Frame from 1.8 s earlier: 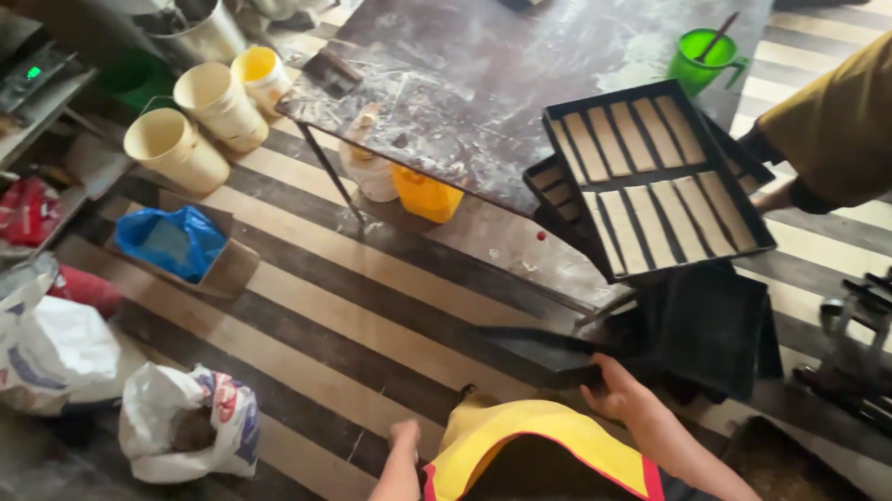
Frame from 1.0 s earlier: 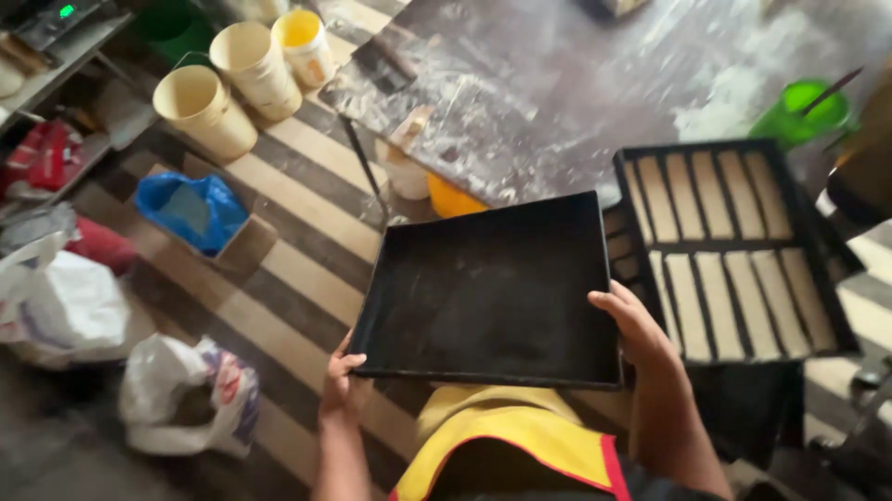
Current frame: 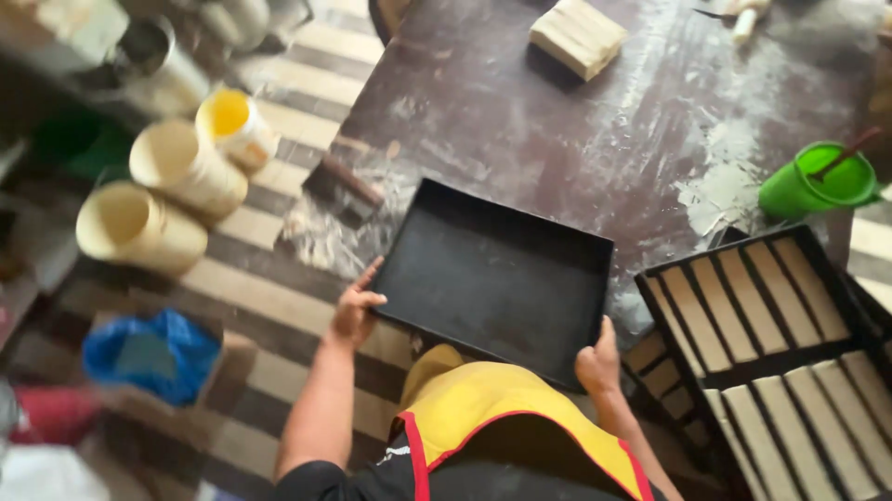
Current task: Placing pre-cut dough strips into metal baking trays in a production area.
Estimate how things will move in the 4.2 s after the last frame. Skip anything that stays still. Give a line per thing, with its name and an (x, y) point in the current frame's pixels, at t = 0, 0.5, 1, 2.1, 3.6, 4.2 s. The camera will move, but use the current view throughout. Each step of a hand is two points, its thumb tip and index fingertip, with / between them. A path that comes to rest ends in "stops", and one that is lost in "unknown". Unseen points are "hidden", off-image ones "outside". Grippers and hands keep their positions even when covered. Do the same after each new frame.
black metal baking tray: (491, 281) (519, 282) (503, 291) (531, 270) stops
stack of dough strips: (563, 52) (563, 52) (563, 52) (561, 54) (501, 160) (505, 318)
left hand: (376, 303)/(386, 262) (409, 269)/(413, 257) (382, 279)/(382, 272) (424, 238)/(435, 224) (447, 229)/(447, 218) (494, 319)/(487, 326)
right hand: (591, 348)/(602, 313) (606, 347)/(629, 317) (580, 264)/(588, 243) (578, 65)/(593, 107) (516, 156)/(539, 130) (532, 314)/(532, 314)

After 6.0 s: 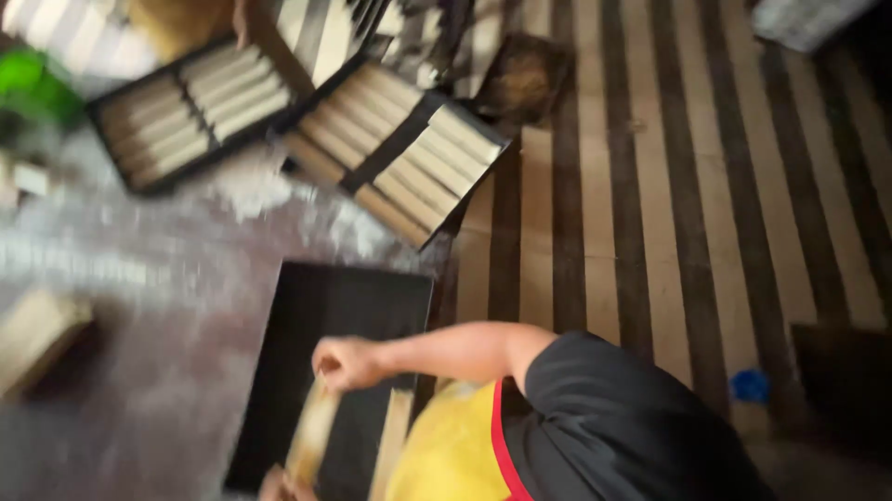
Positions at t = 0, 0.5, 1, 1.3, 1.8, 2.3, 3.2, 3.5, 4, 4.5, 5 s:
dough strip: (312, 434) (277, 398) (261, 402) (252, 418) stops
dough strip: hidden hidden hidden hidden hidden (375, 454) (275, 400) (277, 421) stops
dough strip: hidden hidden hidden hidden hidden hidden hidden hidden (366, 435) (299, 396) (314, 411)
left hand: (282, 457)/(250, 451) (324, 425)/(284, 430) (314, 418)/(272, 433) (312, 419)/(267, 434) (346, 449)/(325, 442) (381, 488)/(376, 492) (265, 443)/(272, 436) (302, 458)/(302, 452) (362, 487)/(362, 485) (304, 440)/(274, 435) (303, 461)/(288, 446)
right hand: (326, 383)/(319, 370) (309, 363)/(293, 345) (294, 360)/(284, 344) (303, 378)/(286, 373) (346, 392)/(337, 391) (399, 410)/(390, 405) (301, 366)/(284, 359) (345, 397)/(334, 395) (384, 398)/(379, 396) (319, 368)/(294, 354) (353, 388)/(339, 386)

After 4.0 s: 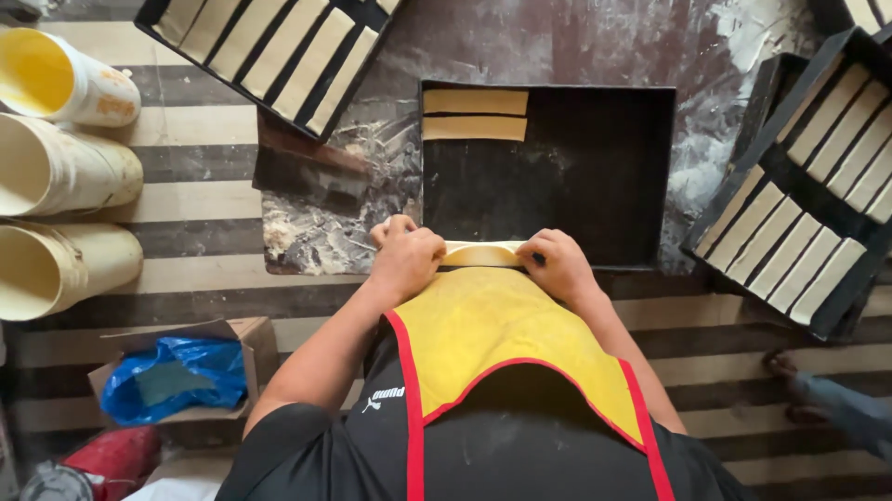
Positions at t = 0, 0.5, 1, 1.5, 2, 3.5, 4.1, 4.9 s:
dough strip: (482, 246) (493, 162) (497, 189) (483, 194) stops
dough strip: hidden hidden hidden hidden hidden hidden (483, 281) (479, 251)
left hand: (438, 256)/(439, 256) (451, 179)/(452, 149) (431, 184)/(440, 164) (445, 261)/(452, 234) (425, 238)/(443, 193) (406, 225)/(411, 203) (458, 297)/(475, 277) (432, 266)/(439, 243)
right hand: (524, 256)/(524, 251) (523, 176)/(535, 147) (532, 226)/(527, 209) (520, 287)/(511, 280) (523, 213)/(525, 195) (521, 284)/(510, 277) (503, 280)/(505, 261) (513, 266)/(513, 244)

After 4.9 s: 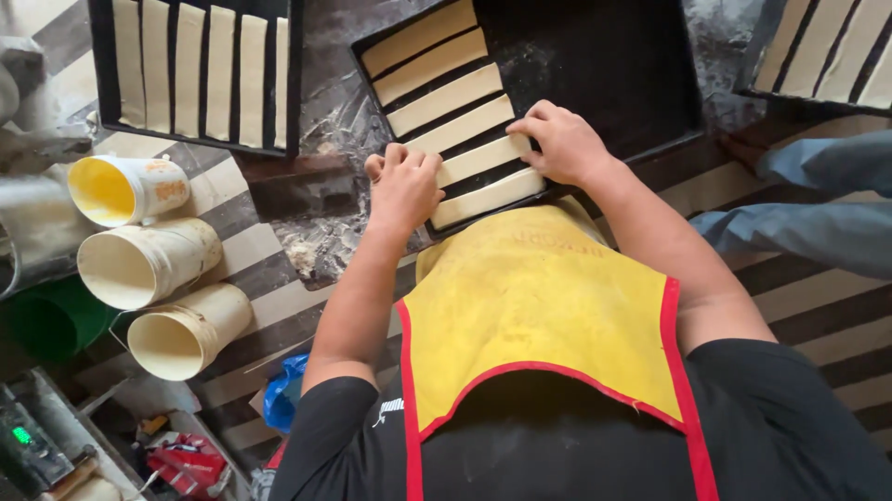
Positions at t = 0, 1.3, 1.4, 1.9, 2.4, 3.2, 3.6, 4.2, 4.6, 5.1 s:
dough strip: (481, 159) (550, 139) stops
dough strip: hidden (701, 106) (710, 107) (733, 119) (754, 127) stops
dough strip: hidden hidden hidden hidden hidden hidden hidden (681, 116) (654, 86) (645, 88)
left hand: (439, 195)/(434, 169) (587, 134)/(615, 115) (588, 133)/(620, 109) (571, 131)/(575, 93) (481, 184)/(485, 168) (457, 189)/(458, 178) (481, 191)/(476, 178) (598, 108)/(608, 93) (594, 108)/(591, 69) (585, 130)/(596, 96)
right hand: (524, 157)/(511, 134) (730, 142)/(745, 132) (707, 154)/(717, 143) (621, 105)/(662, 77) (551, 161)/(544, 148) (546, 141)/(540, 135) (545, 151)/(529, 139) (639, 137)/(624, 96) (674, 103)/(676, 81) (656, 99)/(660, 79)

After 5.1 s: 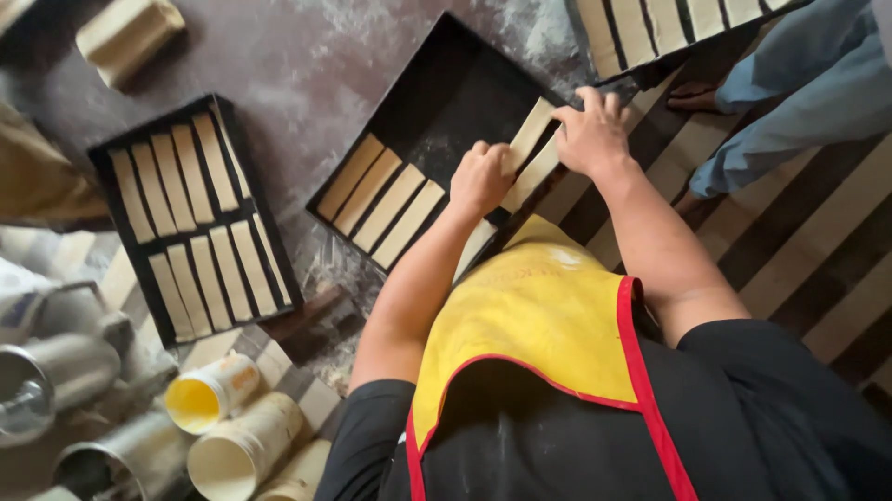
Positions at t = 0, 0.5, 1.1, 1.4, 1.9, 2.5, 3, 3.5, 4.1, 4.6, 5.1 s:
dough strip: (448, 211) (448, 211) (448, 211) (448, 211) (448, 211) (448, 211) (448, 211) (448, 211) (445, 208) (460, 217) (452, 229)
dough strip: hidden hidden hidden (438, 237) (487, 81) (490, 90) (500, 90) (511, 82) (521, 108) stops
left hand: (513, 180)/(509, 151) (468, 200)/(466, 169) (437, 259)/(427, 240) (433, 259)/(428, 223) (475, 131)/(456, 104) (480, 122)/(478, 100) (484, 116)/(478, 93) (488, 134)/(478, 98) (442, 248)/(436, 242) (452, 265)/(453, 267) (444, 268)/(445, 266)
right hand: (559, 132)/(555, 117) (485, 209)/(479, 203) (464, 228)/(460, 224) (445, 210)/(432, 200) (550, 77)/(557, 66) (586, 158)/(601, 123) (515, 183)/(508, 181) (488, 200)/(483, 200) (488, 198)/(483, 198) (522, 209)/(517, 197) (517, 208)/(512, 200)

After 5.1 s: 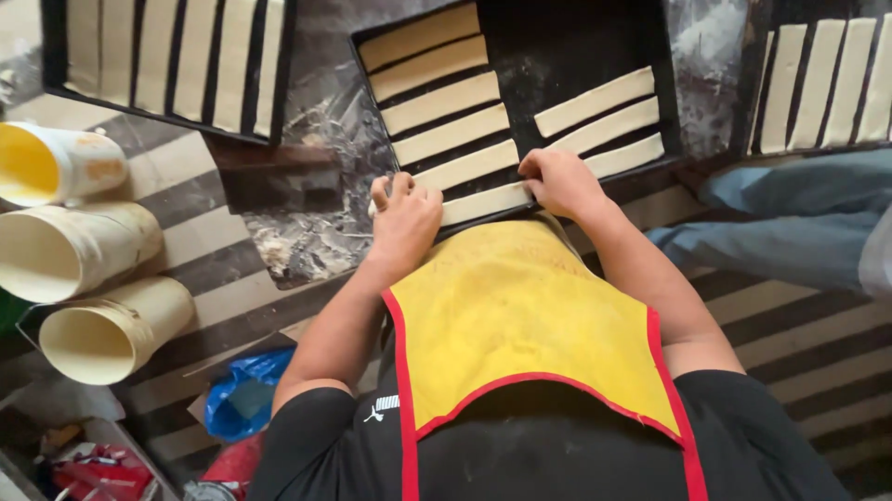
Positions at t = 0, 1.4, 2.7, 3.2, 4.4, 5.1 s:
black metal baking tray: (513, 97) (513, 97) (513, 97) (513, 97) (541, 139) (545, 145)
dough strip: (604, 129) (608, 107) (609, 148) stops
left hand: (427, 207)/(429, 206) (554, 149)/(563, 131) (529, 124)/(546, 96) (441, 120)/(423, 80) (395, 115)/(366, 75) (384, 111)/(370, 90)
right hand: (526, 186)/(526, 175) (633, 100)/(630, 92) (651, 178)/(680, 132) (686, 130)/(687, 122) (683, 144)/(685, 116) (624, 187)/(617, 175)

